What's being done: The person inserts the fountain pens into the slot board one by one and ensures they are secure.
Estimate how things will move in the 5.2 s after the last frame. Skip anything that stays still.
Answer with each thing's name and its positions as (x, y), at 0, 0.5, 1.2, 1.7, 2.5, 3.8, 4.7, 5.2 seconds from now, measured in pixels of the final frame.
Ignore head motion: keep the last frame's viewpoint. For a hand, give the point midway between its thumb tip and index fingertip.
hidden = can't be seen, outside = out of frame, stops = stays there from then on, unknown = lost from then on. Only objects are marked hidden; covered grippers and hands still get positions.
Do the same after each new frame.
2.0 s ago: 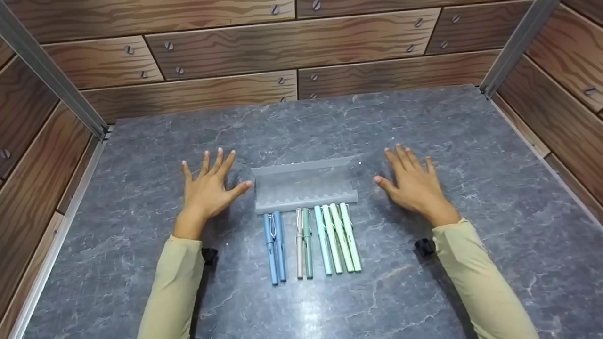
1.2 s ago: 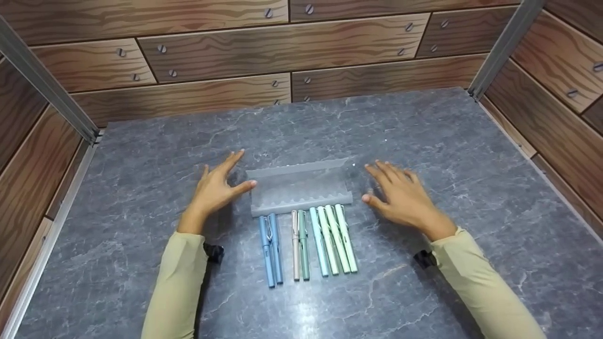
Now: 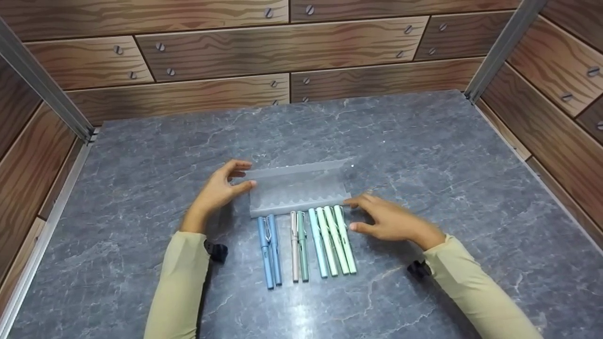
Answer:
right hand: (353, 218) (350, 222) (348, 222) stops

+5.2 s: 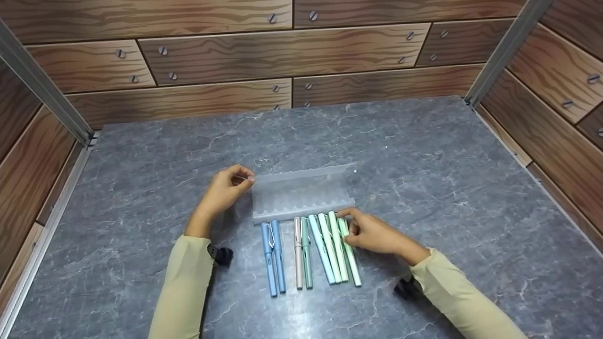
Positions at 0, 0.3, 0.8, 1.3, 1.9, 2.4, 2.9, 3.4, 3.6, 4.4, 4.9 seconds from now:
light green fountain pen: (351, 251) (354, 250) (359, 243) (360, 234) (359, 218) (358, 207) (358, 196) (356, 185) (356, 181) (350, 171) (349, 171)
right hand: (348, 230) (351, 228) (355, 221) (358, 214) (357, 198) (358, 188) (360, 177) (361, 168) (362, 164) (354, 156) (356, 156)

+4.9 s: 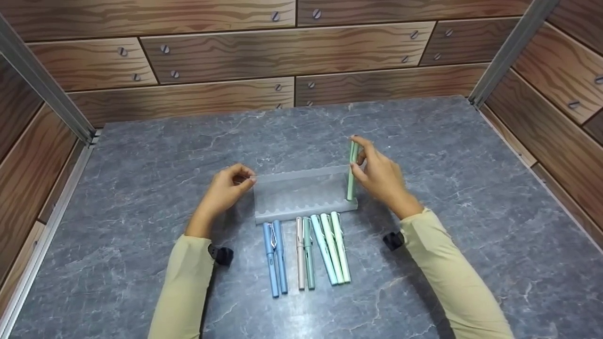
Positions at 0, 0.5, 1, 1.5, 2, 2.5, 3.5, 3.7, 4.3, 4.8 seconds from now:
right hand: (359, 156) (355, 160) (352, 164) (353, 165) (352, 165) (352, 164) (354, 175) (352, 180) (348, 198) (348, 209)

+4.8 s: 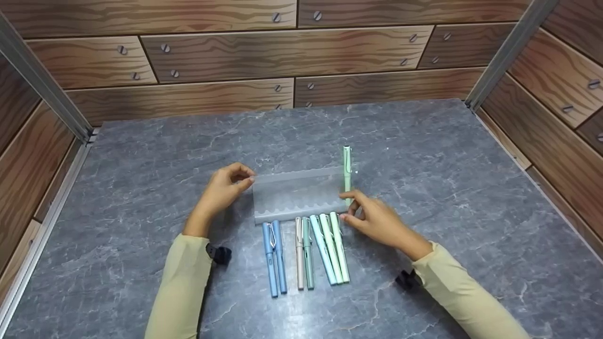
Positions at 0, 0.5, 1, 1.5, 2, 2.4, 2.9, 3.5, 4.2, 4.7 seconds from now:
right hand: (347, 209) (346, 222) (346, 228) (344, 228) (343, 228) (342, 228) (341, 229) stops

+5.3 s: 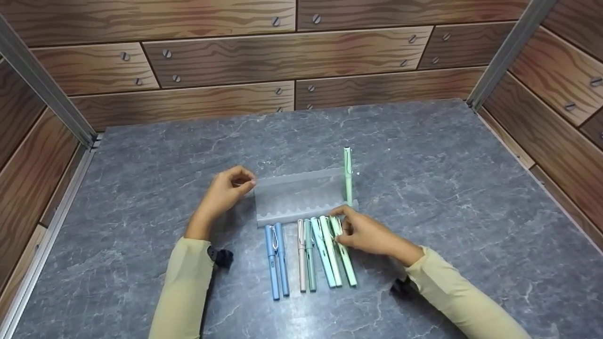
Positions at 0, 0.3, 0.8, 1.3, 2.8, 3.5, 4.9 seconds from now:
light green fountain pen: (345, 251) (345, 249) (346, 246) (348, 239) (349, 200) (345, 189) (341, 175)
right hand: (340, 231) (341, 228) (342, 226) (345, 217) (351, 180) (348, 172) (347, 163)

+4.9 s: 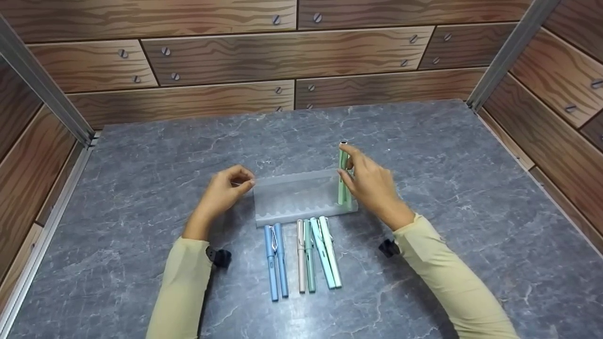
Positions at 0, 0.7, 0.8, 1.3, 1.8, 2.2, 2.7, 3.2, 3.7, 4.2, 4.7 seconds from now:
right hand: (347, 164) (347, 166) (348, 166) (347, 168) (346, 169) (345, 173) (346, 172) (343, 178) (339, 193) (334, 209) (332, 221)

